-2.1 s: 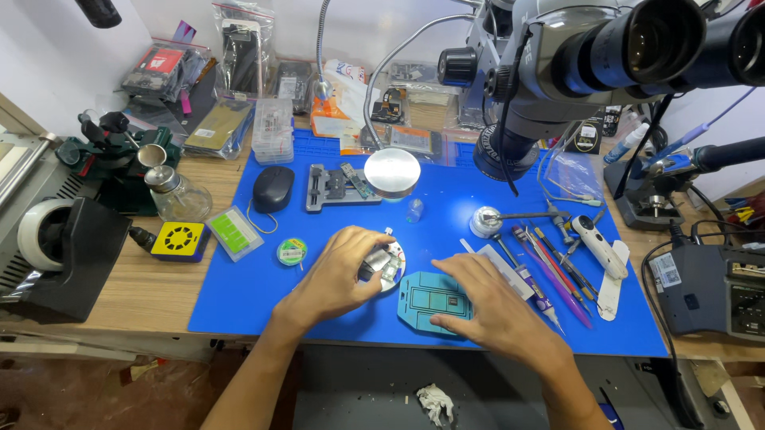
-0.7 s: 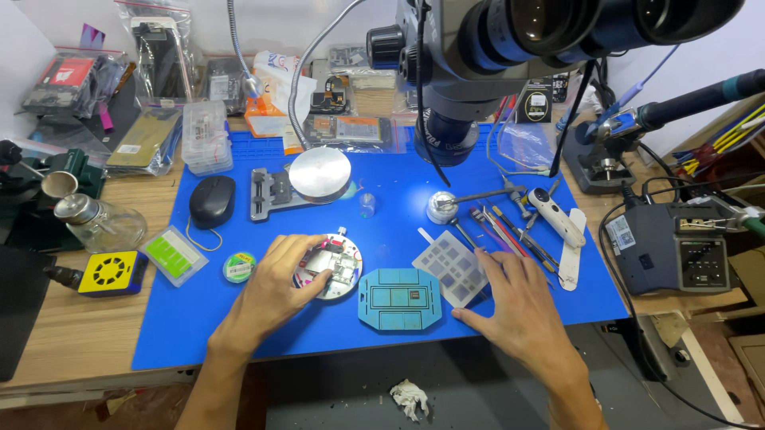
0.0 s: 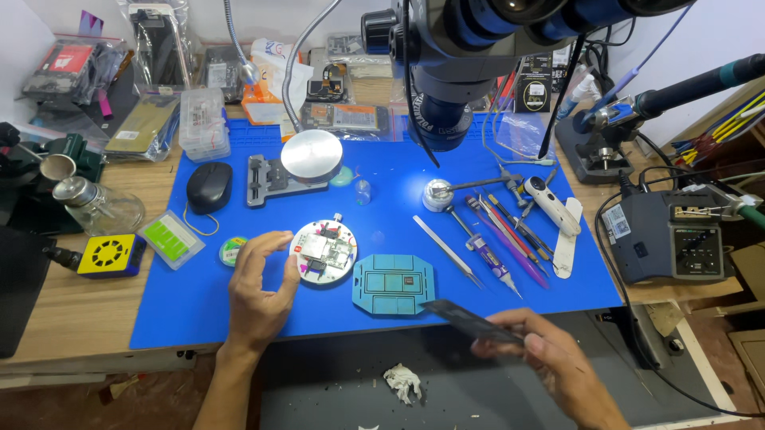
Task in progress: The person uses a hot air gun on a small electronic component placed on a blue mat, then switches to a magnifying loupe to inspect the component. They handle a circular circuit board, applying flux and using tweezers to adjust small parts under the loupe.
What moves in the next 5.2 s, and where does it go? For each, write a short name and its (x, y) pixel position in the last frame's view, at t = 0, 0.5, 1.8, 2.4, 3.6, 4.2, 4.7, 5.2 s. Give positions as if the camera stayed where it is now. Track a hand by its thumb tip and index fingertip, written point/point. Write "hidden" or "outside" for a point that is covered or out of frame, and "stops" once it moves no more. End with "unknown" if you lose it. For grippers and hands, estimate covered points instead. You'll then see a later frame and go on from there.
square metal stencil: (469, 321) (409, 347) hidden (482, 222) (421, 171) stops
left hand: (291, 258)/(289, 240) (289, 259)/(292, 244) (302, 265)/(297, 241) (319, 272)/(304, 235) (333, 287)/(305, 224) stops
right hand: (528, 337)/(485, 327) (445, 352)/(442, 343) (426, 344)/(426, 336) (526, 231)/(518, 219) (416, 302)/(412, 251) (382, 245)/(375, 229) (443, 172)/(448, 178) (439, 224)/(443, 223)

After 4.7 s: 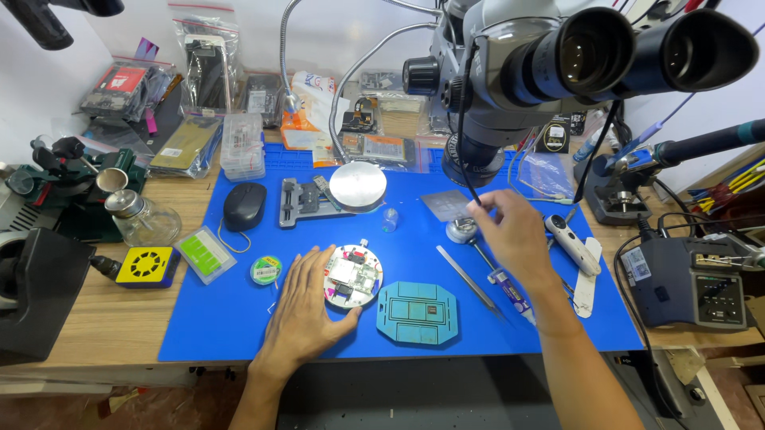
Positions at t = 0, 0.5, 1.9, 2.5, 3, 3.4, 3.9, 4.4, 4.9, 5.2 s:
round white holder with circuit board: (351, 275) (352, 276) (364, 288) (365, 288) (364, 289) (365, 288) (369, 286) (377, 281) stops
teal octagonal reballing pad: (417, 313) (417, 313) (435, 284) (435, 285) (435, 285) (435, 285) (444, 273) (448, 269) stops
left hand: (358, 311)/(332, 248) (359, 310)/(335, 247) (381, 323)/(345, 255) (374, 314)/(354, 264) (378, 323)/(351, 258) (387, 327)/(337, 251) (373, 327)/(353, 249) (379, 322)/(362, 239) (384, 318)/(363, 243) (383, 317)/(365, 245)
right hand: (471, 206)/(475, 213) (465, 256)/(468, 255) (438, 314)/(452, 256) (451, 297)/(456, 268) (459, 294)/(459, 279) (459, 292)/(457, 280) (445, 301)/(459, 247) (454, 296)/(466, 252) (469, 274)/(468, 262) (469, 275)/(469, 267)

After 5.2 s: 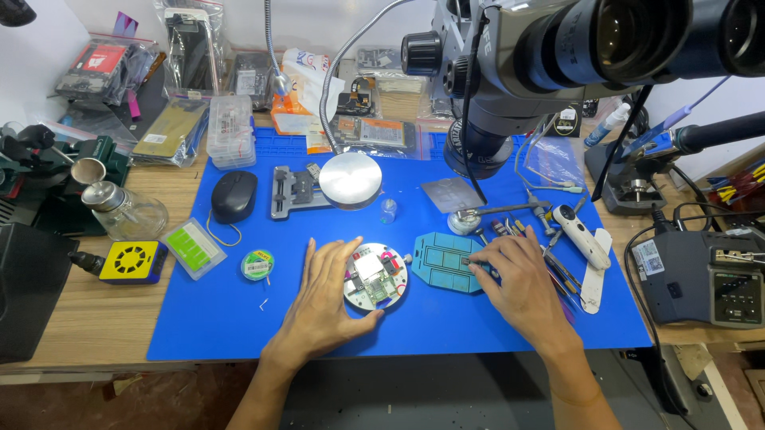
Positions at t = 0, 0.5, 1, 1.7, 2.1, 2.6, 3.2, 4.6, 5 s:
small square IC chip: (465, 260) (465, 260) (465, 260) (464, 263) (462, 266) (461, 268) (466, 269) (395, 293) (386, 292)
left hand: (381, 315)/(362, 240) (382, 318)/(352, 248) (390, 320)/(353, 251) (391, 319)/(348, 252) (391, 320)/(348, 252) (390, 319)/(349, 252) (389, 319)/(349, 251) (395, 307)/(383, 284) (387, 304)/(376, 293)
right hand: (472, 269)/(472, 261) (471, 268)/(472, 262) (471, 269)/(477, 269) (465, 274)/(462, 261) (463, 274)/(459, 258) (463, 279)/(455, 256) (466, 278)/(464, 263) (407, 285)/(397, 276) (407, 288)/(391, 281)

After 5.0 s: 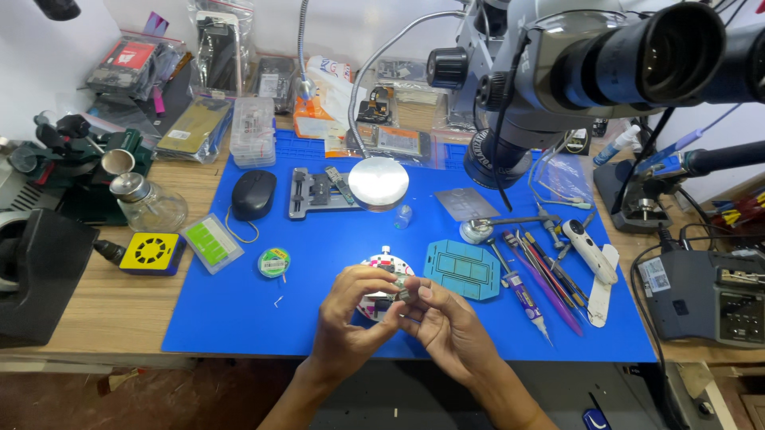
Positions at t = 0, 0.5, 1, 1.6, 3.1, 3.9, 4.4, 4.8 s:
small square IC chip: (402, 294) (370, 278) (376, 282) stops
flux syringe with black plunger: (519, 288) (515, 279) (490, 297) (472, 269) (464, 266) stops
left hand: (404, 305)/(395, 293) (367, 283)/(366, 275) (372, 289)/(371, 281) stops
right hand: (422, 291)/(405, 284) (512, 282)/(516, 266) (539, 280)/(484, 277) (529, 251)/(481, 287) (492, 246)/(464, 285) (489, 246)/(464, 287) stops

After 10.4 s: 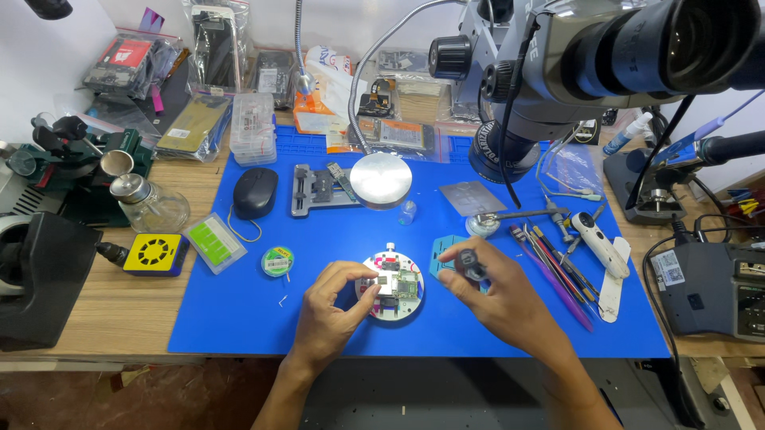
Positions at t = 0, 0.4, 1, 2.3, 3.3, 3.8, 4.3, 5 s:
small square IC chip: (381, 281) (383, 280) (381, 279) (382, 281) (392, 288) stops
flux syringe with black plunger: (470, 265) (515, 267) (479, 324) (475, 320) (528, 278) (483, 272) (475, 272) (470, 272)
left hand: (376, 288)/(377, 279) (376, 288)/(378, 279) (376, 287)/(378, 279) (377, 287)/(378, 280) (388, 297)/(385, 287) (392, 305)/(390, 292) (389, 300)/(387, 289) (387, 299)/(385, 287)
right hand: (442, 276)/(443, 266) (520, 266)/(525, 256) (459, 321)/(472, 315) (454, 320)/(466, 311) (525, 279)/(525, 247) (544, 251)/(466, 283) (525, 252)/(466, 289) (518, 254)/(464, 290)

